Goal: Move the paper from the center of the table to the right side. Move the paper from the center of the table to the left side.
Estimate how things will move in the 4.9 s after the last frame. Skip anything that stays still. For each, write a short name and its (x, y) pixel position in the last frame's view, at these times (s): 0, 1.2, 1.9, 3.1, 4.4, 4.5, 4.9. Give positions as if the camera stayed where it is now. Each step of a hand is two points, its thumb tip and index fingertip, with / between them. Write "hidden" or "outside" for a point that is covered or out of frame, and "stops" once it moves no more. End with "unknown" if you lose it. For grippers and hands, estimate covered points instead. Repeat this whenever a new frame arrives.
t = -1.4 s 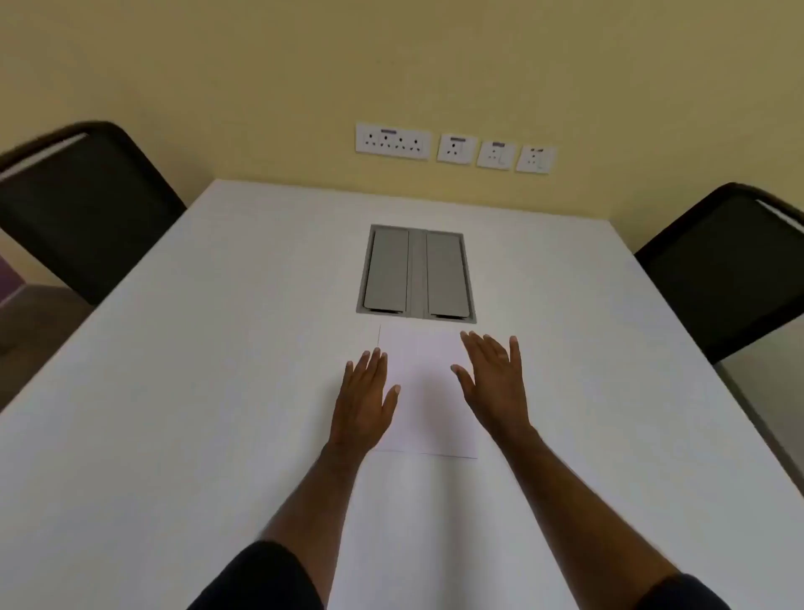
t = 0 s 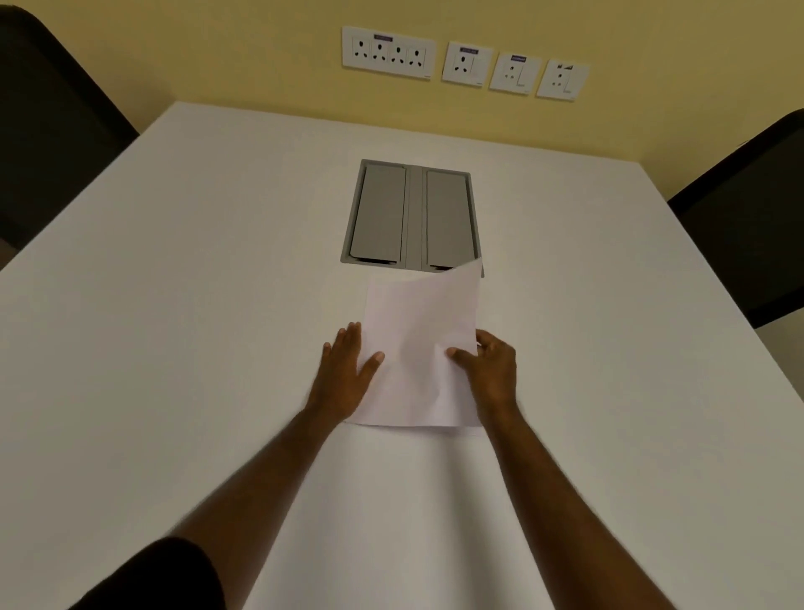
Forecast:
white paper sheet: (421, 350) outside outside outside stops
white paper sheet: hidden (422, 363) (422, 363) (422, 363) (418, 350) (419, 354) (375, 356)
left hand: (376, 353)/(354, 323) outside outside (403, 475)/(383, 431) (382, 381)/(365, 348) (381, 382)/(364, 351) (343, 379)/(321, 350)
right hand: (449, 354)/(454, 336) outside outside (564, 452)/(559, 425) (441, 315)/(464, 286) (441, 318)/(465, 304) (392, 337)/(398, 318)

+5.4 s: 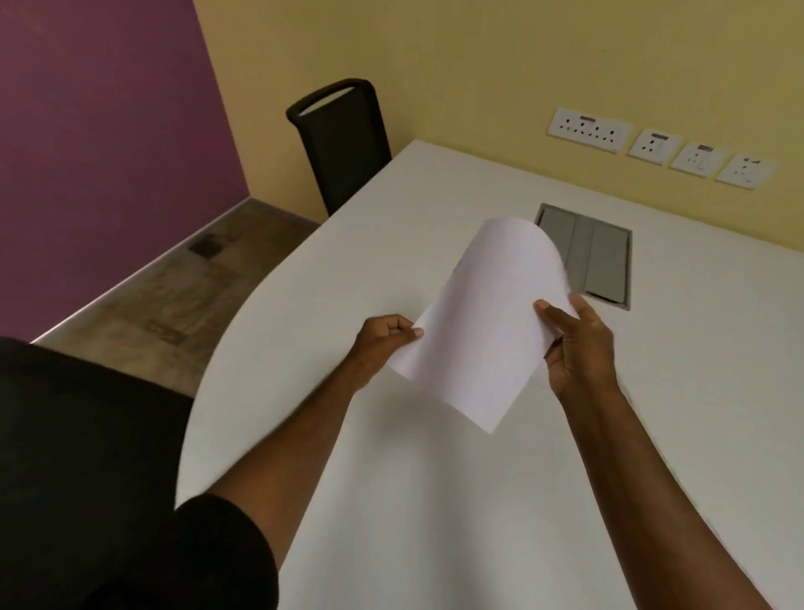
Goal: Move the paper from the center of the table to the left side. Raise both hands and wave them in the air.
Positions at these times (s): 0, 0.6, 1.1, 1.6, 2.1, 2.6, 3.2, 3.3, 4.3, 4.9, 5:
white paper sheet: (487, 321) (384, 427) (364, 462) (365, 452) stops
left hand: (419, 334)/(415, 341) (320, 395)/(311, 397) (303, 429)/(295, 422) (287, 401)/(286, 381) (225, 267)/(180, 184) unknown
right hand: (536, 304)/(564, 293) (432, 451)/(442, 466) (418, 482)/(420, 495) (440, 464)/(432, 483) (352, 262)/(377, 213) unknown

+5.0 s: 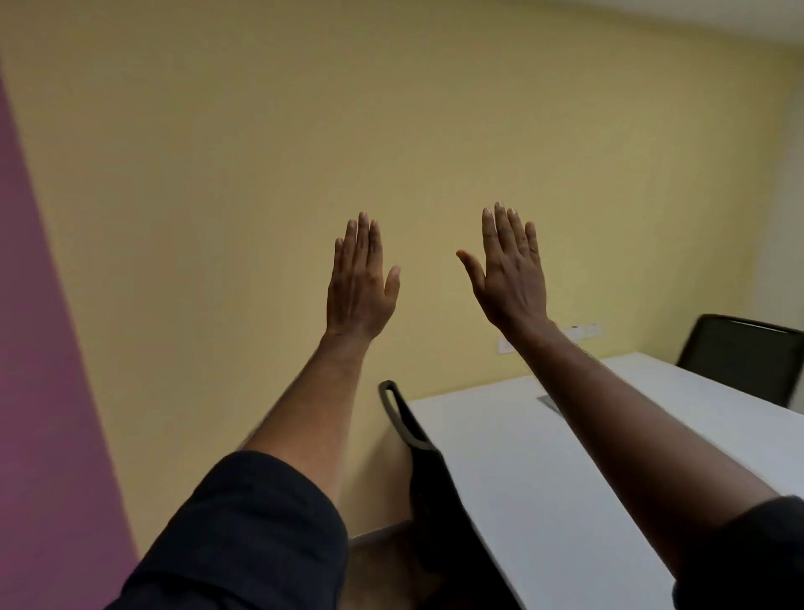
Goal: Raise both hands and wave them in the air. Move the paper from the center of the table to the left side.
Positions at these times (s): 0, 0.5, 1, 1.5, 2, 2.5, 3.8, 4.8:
left hand: (391, 267)/(370, 225) (523, 255)/(513, 226) (610, 277)/(605, 251) (672, 355)/(672, 334) (689, 425)/(691, 406) (681, 462)/(677, 448) stops
right hand: (464, 252)/(492, 214) (583, 249)/(612, 223) (662, 273)/(696, 251) (729, 349)/(764, 337) (760, 430)/(788, 422) (758, 496)/(780, 493) (764, 484)/(763, 486) (763, 483)/(760, 483)

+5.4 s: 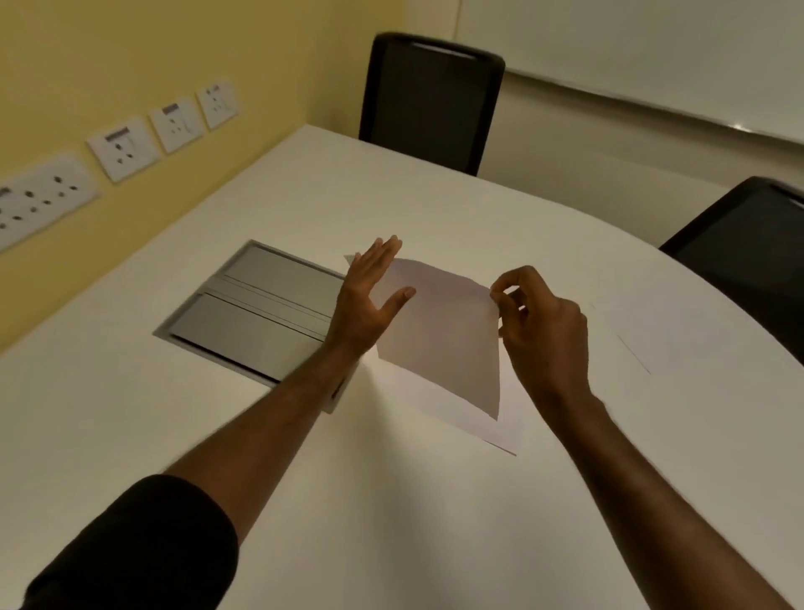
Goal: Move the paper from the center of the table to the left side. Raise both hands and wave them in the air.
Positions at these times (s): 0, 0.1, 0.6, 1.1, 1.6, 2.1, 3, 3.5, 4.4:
white paper sheet: (437, 330) (432, 332) (179, 390) (79, 527) (118, 580) (105, 584) hidden hidden hidden
left hand: (413, 288)/(395, 246) (392, 268)/(384, 236) (56, 319)/(26, 332) outside outside/(15, 597) outside (52, 260)/outside unknown
right hand: (502, 295)/(499, 292) (500, 271)/(498, 267) (337, 355)/(361, 354) (172, 485)/(188, 477) (183, 538)/(198, 538) (179, 520)/(210, 482) (264, 196)/(386, 41) unknown

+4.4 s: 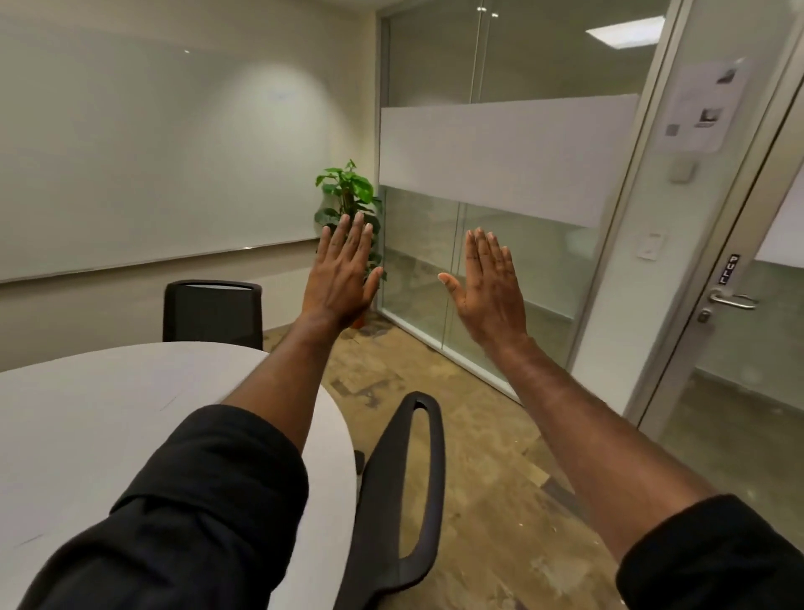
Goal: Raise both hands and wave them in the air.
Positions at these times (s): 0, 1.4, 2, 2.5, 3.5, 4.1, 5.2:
left hand: (379, 268)/(365, 225) (366, 196)/(358, 177) (284, 180)/(274, 164) (218, 175)/(210, 158) (28, 171)/(4, 154) outside outside
right hand: (446, 273)/(476, 234) (383, 200)/(387, 182) (305, 180)/(307, 167) (239, 169)/(240, 157) (40, 160)/(28, 144) outside outside

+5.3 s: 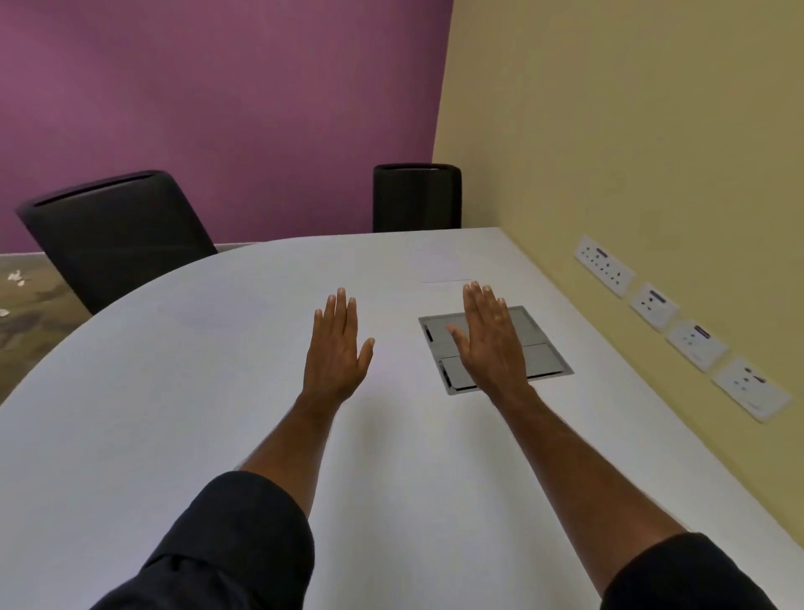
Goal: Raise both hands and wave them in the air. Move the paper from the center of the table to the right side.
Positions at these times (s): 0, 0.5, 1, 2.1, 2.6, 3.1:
white paper sheet: (387, 365) (387, 365) (387, 365) (428, 386) (563, 449) (575, 520)
left hand: (370, 337)/(349, 300) (363, 347)/(348, 328) (357, 364)/(337, 350) (397, 339)/(402, 339) (509, 401)/(502, 408) (534, 476)/(526, 487)
right hand: (452, 325)/(472, 289) (419, 344)/(427, 319) (399, 350)/(410, 332) (455, 345)/(442, 324) (606, 395)/(622, 365) (589, 521)/(595, 485)

